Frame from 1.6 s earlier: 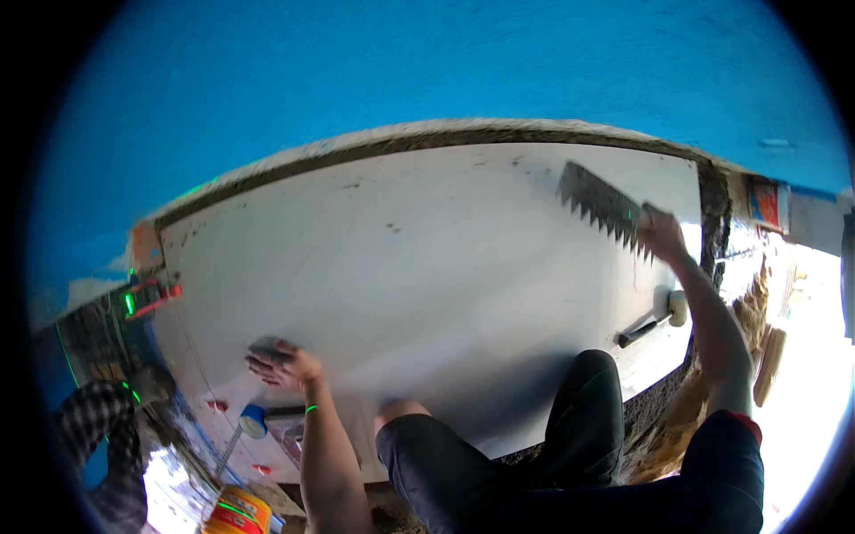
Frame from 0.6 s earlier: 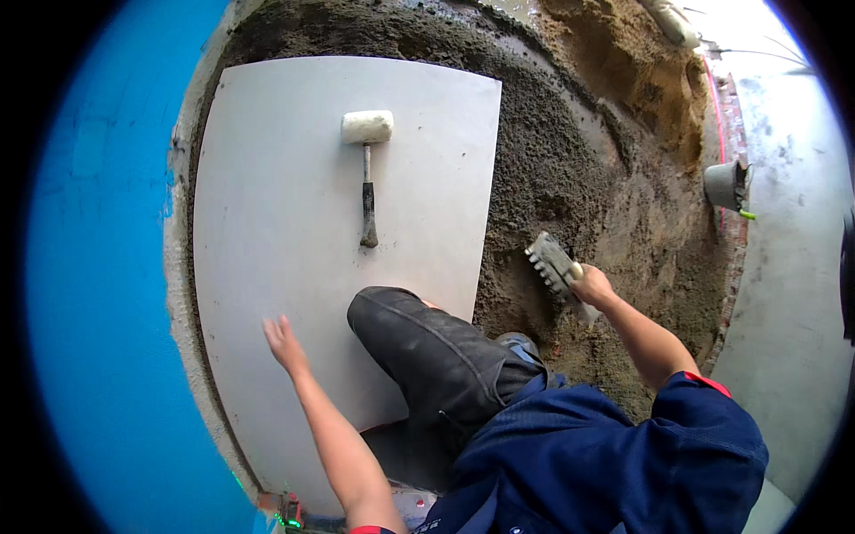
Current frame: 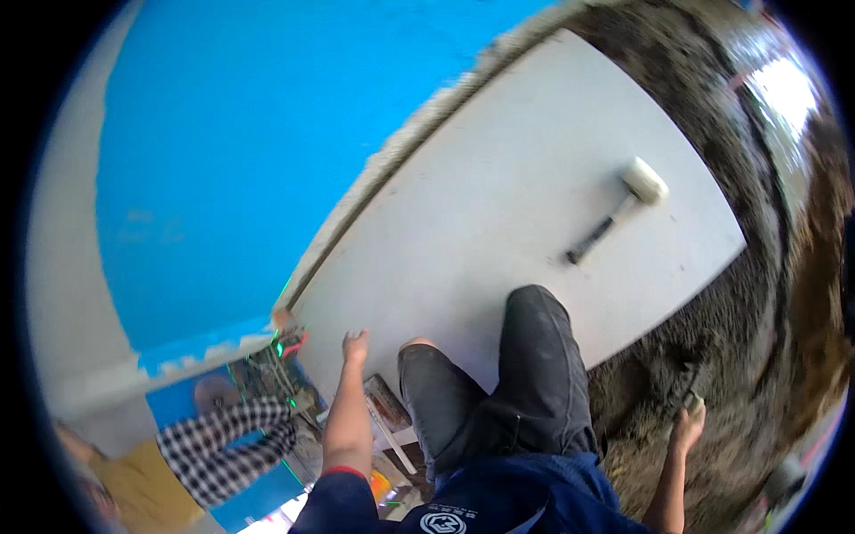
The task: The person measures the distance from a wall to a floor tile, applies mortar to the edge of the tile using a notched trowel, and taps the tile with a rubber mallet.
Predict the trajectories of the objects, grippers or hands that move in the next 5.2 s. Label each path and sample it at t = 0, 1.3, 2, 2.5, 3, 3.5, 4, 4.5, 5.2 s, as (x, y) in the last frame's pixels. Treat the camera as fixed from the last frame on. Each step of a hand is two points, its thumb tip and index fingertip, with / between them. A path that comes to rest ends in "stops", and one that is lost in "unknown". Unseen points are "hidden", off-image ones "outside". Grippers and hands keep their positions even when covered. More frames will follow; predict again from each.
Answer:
notched steel trowel: (687, 387) (488, 156) (413, 210) (422, 198) (438, 165) (434, 168) (374, 257) (438, 198) (462, 176)
left hand: (368, 327)/(354, 329) (400, 287)/(392, 313) (402, 283)/(390, 306) unknown
right hand: (687, 407)/(699, 400) (507, 147)/(511, 137) (436, 212)/(433, 196) (441, 188)/(437, 178) (451, 142)/(440, 133) (444, 145)/(435, 137) (392, 242)/(386, 241) (454, 189)/(455, 179) (482, 155)/(478, 146)

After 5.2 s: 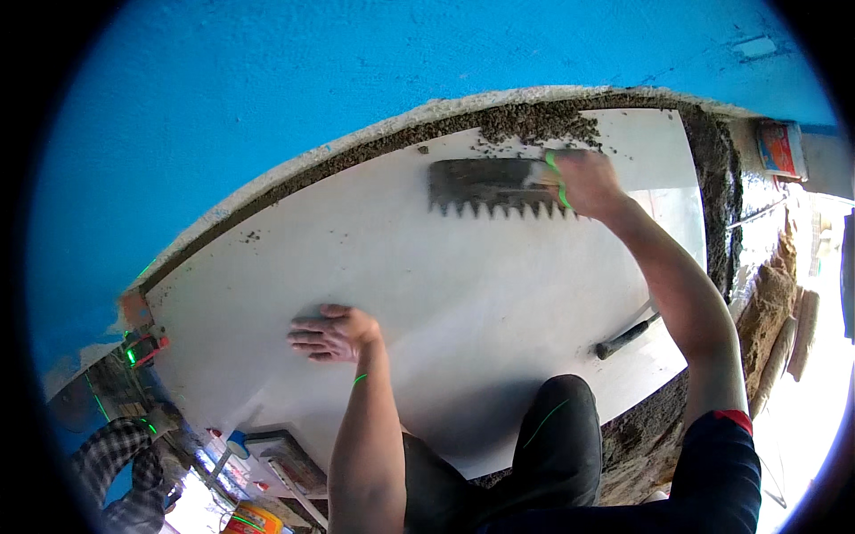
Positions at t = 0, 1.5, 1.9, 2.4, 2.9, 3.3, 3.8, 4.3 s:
notched steel trowel: (505, 186) (602, 151) (601, 148) (651, 126) (640, 181) (674, 163) (691, 158) (705, 154)
left hand: (321, 307)/(291, 327) (319, 305)/(290, 322) (420, 212)/(358, 207) (520, 192)/(475, 158) stops
right hand: (556, 179)/(555, 163) (631, 163)/(638, 151) (641, 151)/(646, 143) (682, 133)/(676, 125) (675, 192)/(671, 180) (703, 179)/(705, 167) (708, 178)/(707, 164) (721, 168)/(715, 153)

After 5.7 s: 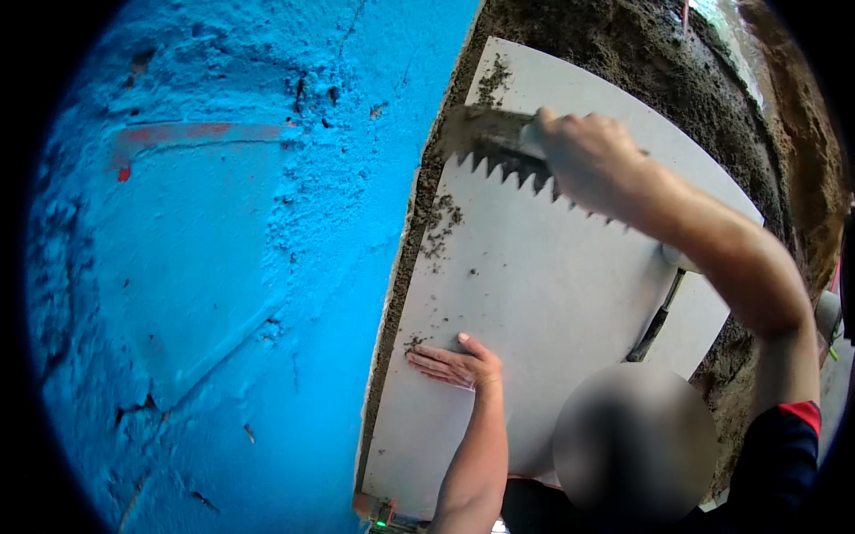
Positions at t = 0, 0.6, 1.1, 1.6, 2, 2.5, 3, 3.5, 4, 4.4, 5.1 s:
notched steel trowel: (521, 151) (516, 219) (517, 188) (594, 146) (574, 94) (555, 83) (520, 149) (513, 39) (510, 37) (501, 73) (521, 24)
right hand: (559, 162)/(561, 141) (570, 231)/(556, 205) (576, 194)/(556, 181) (638, 179)/(640, 159) (614, 124)/(612, 104) (604, 89)/(593, 70) (563, 113)/(531, 106) (553, 15)/outside (548, 5)/outside (527, 20)/(507, 7) (545, 19)/(526, 10)

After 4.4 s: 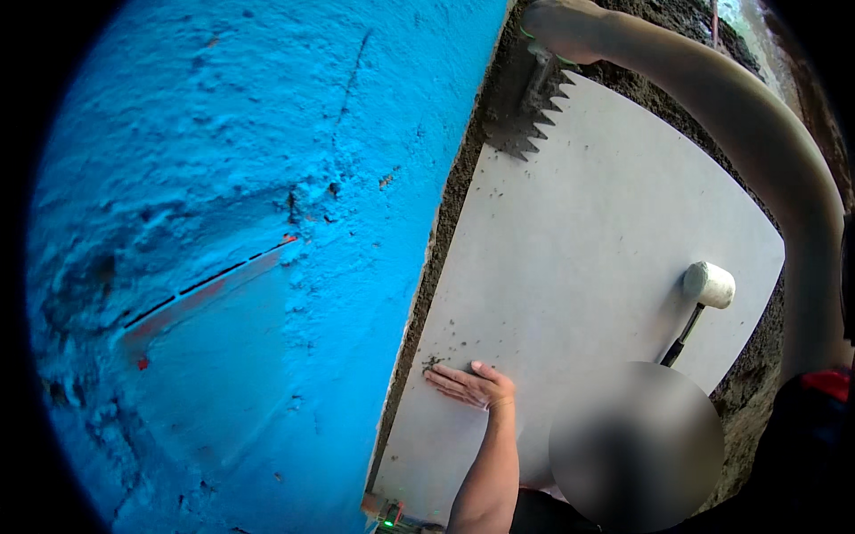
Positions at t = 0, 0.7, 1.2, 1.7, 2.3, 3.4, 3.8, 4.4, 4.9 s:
notched steel trowel: (525, 93) (547, 41) (560, 188) (604, 300) (726, 373) (482, 210) (539, 82) (589, 42) (792, 172)
left hand: (476, 360)/(435, 367) (477, 359)/(436, 365) (471, 363)/(430, 370) (474, 356)/(431, 367) (616, 283)/(567, 265) (492, 392)/(459, 404) (490, 396)/(458, 406) (488, 399)/(457, 409) (487, 391)/(457, 399)
right hand: (552, 38)/(531, 22) (571, 36)/(550, 25) (623, 165)/(605, 154) (676, 293)/(677, 275) (760, 394)/(766, 373) (512, 115)/(476, 105) (587, 18)/(552, 1) (636, 28)/(626, 10) (803, 173)/(807, 152)

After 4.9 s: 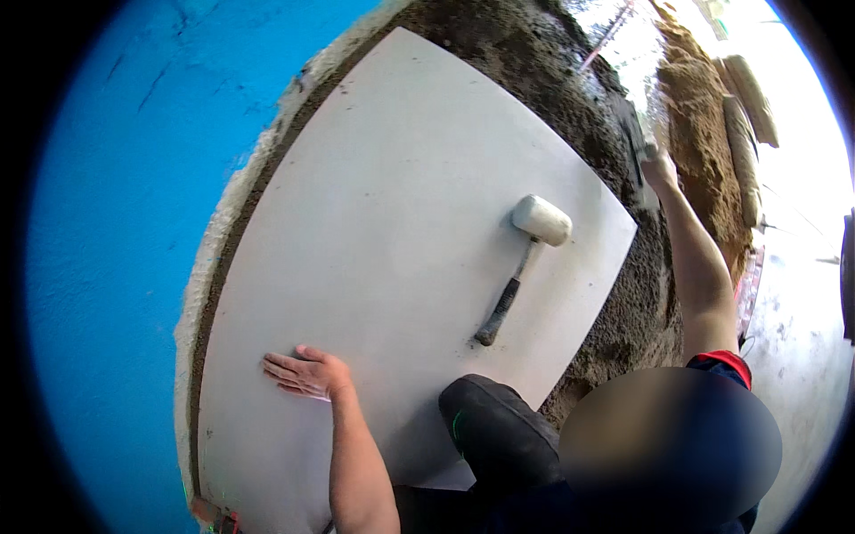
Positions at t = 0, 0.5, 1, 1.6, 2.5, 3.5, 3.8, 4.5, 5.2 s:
notched steel trowel: (644, 147) (671, 214) stops
white-headed rubber mallet: (526, 259) (530, 254) (627, 335) (613, 307) (666, 353) (643, 348) (666, 341) (632, 316) (425, 256)
left hand: (307, 338)/(276, 347) (291, 337)/(263, 346) (286, 333)/(258, 341) (289, 342)/(261, 347) unknown
right hand: (659, 155)/(665, 140) (499, 265)/(514, 268) (621, 327)/(611, 337) (619, 306)/(604, 322) (659, 335)/(650, 344) (648, 333)/(637, 339) (661, 338)/(651, 347) (621, 313)/(614, 325) (506, 337)/(509, 306)

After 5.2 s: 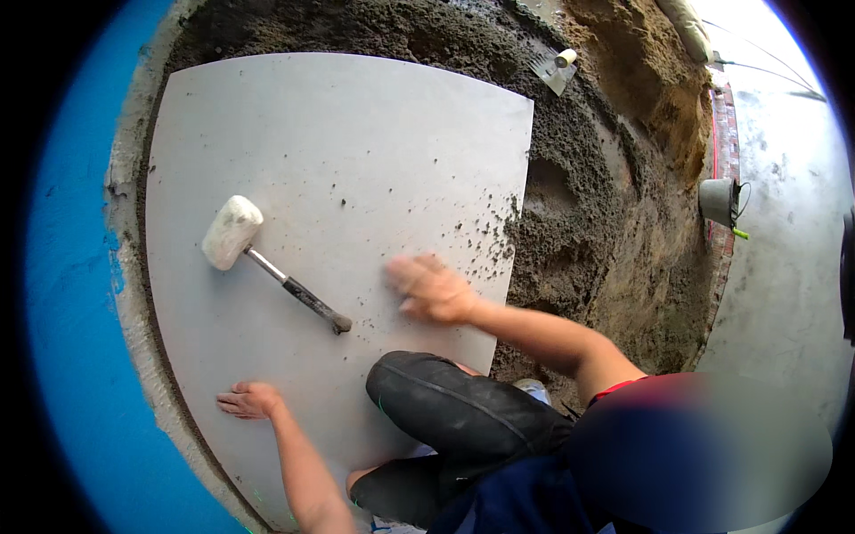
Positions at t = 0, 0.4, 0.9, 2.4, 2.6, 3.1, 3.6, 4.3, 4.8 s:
white-headed rubber mallet: (265, 262) (265, 262) (265, 262) (320, 413) (321, 411) (270, 318) (262, 248) (267, 274) (267, 274)
right hand: (411, 293)/(399, 259) (495, 178)/(499, 145) (500, 209)/(491, 192) (398, 434)/(389, 417) (388, 426)/(381, 415) (369, 339)/(381, 319) (298, 267)/(308, 243) (428, 181)/(414, 143) (462, 374)/(437, 360)

